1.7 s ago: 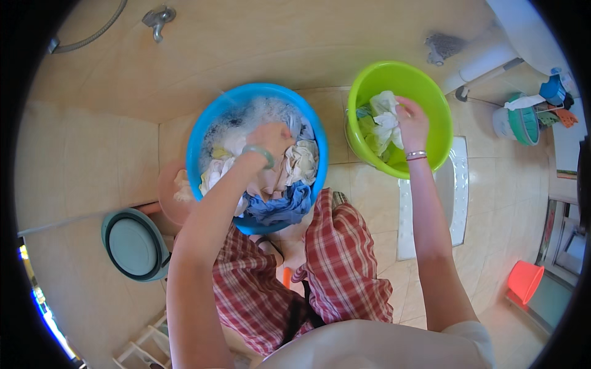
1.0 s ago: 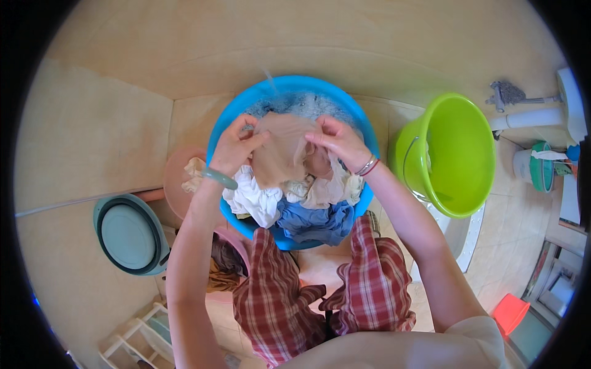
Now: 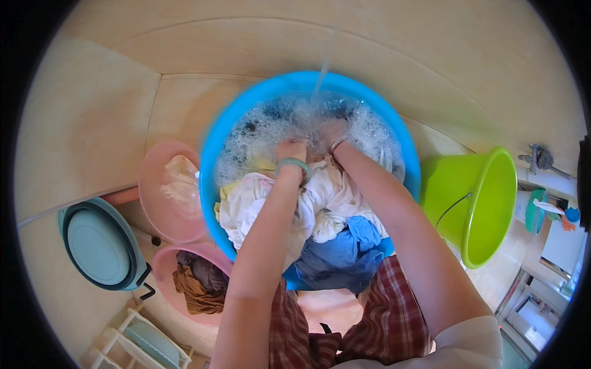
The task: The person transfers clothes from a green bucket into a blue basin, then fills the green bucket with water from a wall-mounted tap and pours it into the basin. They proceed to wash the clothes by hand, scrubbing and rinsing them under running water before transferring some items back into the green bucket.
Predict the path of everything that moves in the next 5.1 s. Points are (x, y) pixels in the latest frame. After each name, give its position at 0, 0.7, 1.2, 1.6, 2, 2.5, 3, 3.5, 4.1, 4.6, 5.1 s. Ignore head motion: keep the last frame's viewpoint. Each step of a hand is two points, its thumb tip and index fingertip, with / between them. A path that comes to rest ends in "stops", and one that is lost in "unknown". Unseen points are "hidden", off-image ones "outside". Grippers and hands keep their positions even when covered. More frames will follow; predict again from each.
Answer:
tan garment: (314, 146) (286, 139) (290, 133) (276, 123) (288, 126) (294, 124) (298, 129) (305, 126) (349, 168) (338, 171) (343, 171)
left hand: (299, 140)/(294, 139) (287, 135)/(302, 129) (281, 135)/(273, 127) (272, 125)/(296, 120) (284, 130)/(304, 123) (290, 133)/(287, 129) (276, 131)/(283, 124) (264, 139)/(310, 121) (331, 152)/(334, 140) (369, 183)/(364, 164) (371, 188)/(360, 167)
right hand: (311, 135)/(313, 125) (259, 169)/(267, 170) (307, 131)/(306, 132) (282, 161)/(279, 156) (241, 174)/(258, 172) (315, 126)/(317, 124) (322, 134)/(319, 131) (331, 144)/(337, 113) (351, 146)/(341, 133) (337, 166)/(313, 145) (328, 149)/(321, 158)

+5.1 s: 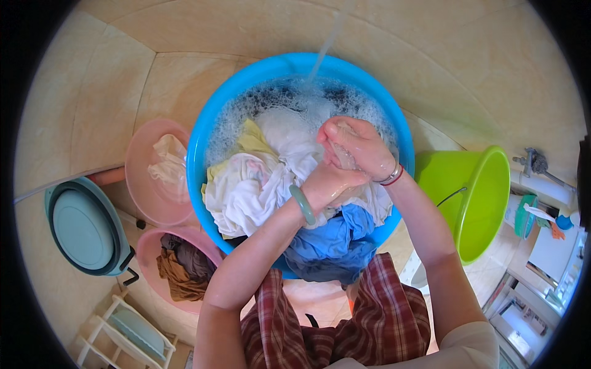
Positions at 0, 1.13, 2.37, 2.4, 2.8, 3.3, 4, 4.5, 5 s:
tan garment: (344, 153) (355, 173) (488, 204) (488, 204) (488, 204) hidden hidden hidden hidden
cream garment: (371, 198) (371, 198) (362, 181) (360, 180) (412, 134) (301, 111) (285, 137) (300, 135) (285, 111)
left hand: (370, 174)/(359, 153) (379, 175)/(362, 158) (341, 179)/(347, 162) (340, 179)/(345, 163) (404, 107)/(415, 78) (273, 112)/(270, 100) (265, 97)/(279, 90) (275, 108)/(288, 107) (271, 103)/(272, 97)
right hand: (330, 128)/(321, 138) (376, 163)/(361, 148) (392, 194)/(396, 170) (388, 194)/(393, 167) (420, 174)/(412, 129) (312, 111)/(314, 96) (253, 187)/(254, 173) (298, 103)/(304, 105) (292, 123)/(293, 112)

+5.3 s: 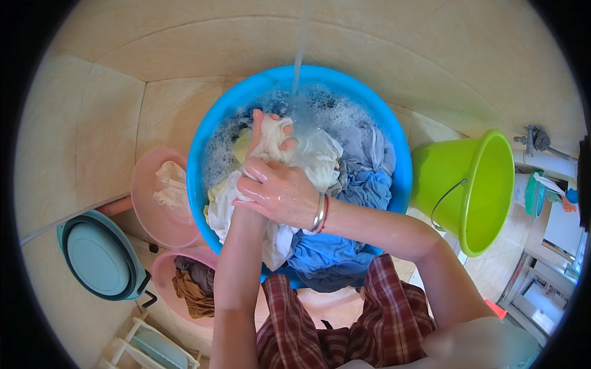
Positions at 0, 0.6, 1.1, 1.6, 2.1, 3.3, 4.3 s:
cream garment: (277, 146) (286, 125) (270, 141) (285, 152) (286, 121) (320, 158) (388, 166)
left hand: (254, 115)/(273, 118) (255, 122)/(261, 116) (261, 123)/(268, 113) (266, 127)/(281, 118) (267, 128)/(260, 120) (345, 180)/(337, 169) (361, 133)/(369, 130)
right hand: (246, 199)/(251, 189) (296, 110)/(303, 111) (266, 164)/(269, 156) (273, 115)/(283, 120) (299, 121)/(305, 115) (302, 133)/(297, 147) (399, 152)/(398, 130)

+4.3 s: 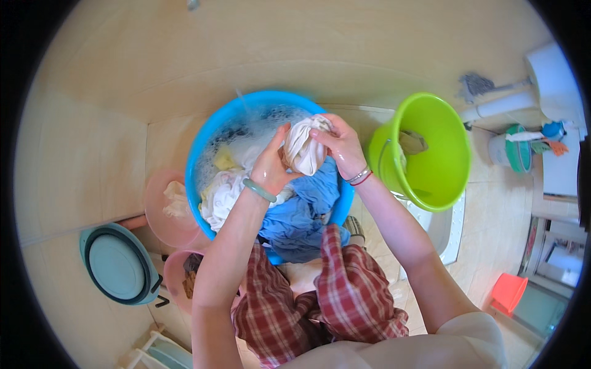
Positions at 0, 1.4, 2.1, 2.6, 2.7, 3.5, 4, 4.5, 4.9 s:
cream garment: (307, 144) (411, 152) hidden hidden hidden hidden hidden hidden hidden
white garment with gray patch: (251, 150) (262, 141) (264, 134) (266, 145) (269, 138) (261, 145) stops
left hand: (283, 127)/(297, 125) (229, 132)/(237, 127) (249, 144)/(245, 128) (258, 157)/(253, 146) (259, 158)/(257, 148) (227, 110)/(231, 102) (228, 113)/(229, 104) (233, 103)/(230, 94) (231, 133)/(227, 126)
right hand: (314, 133)/(315, 119) (298, 165)/(303, 120) (267, 147)/(265, 120) (265, 148)/(268, 143) (269, 145)/(272, 141) outside outside outside (259, 101)/(260, 91)

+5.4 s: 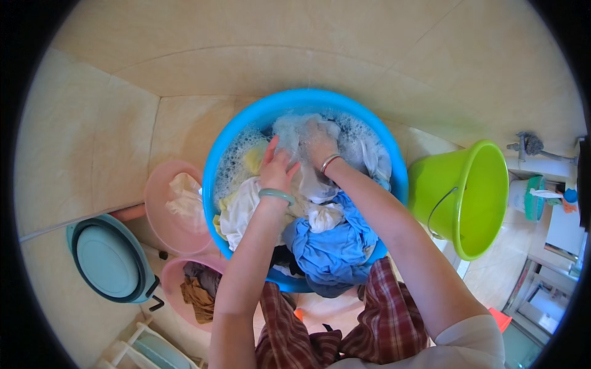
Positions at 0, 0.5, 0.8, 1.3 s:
white garment with gray patch: (300, 143) (303, 163) (299, 157) (287, 138)
left hand: (278, 152)/(272, 139) (274, 132)/(300, 133) (274, 156)/(286, 152) (265, 148)/(261, 142)
right hand: (302, 142)/(299, 132) (263, 230)/(261, 223) (283, 163)/(287, 163) (295, 161)/(296, 141)

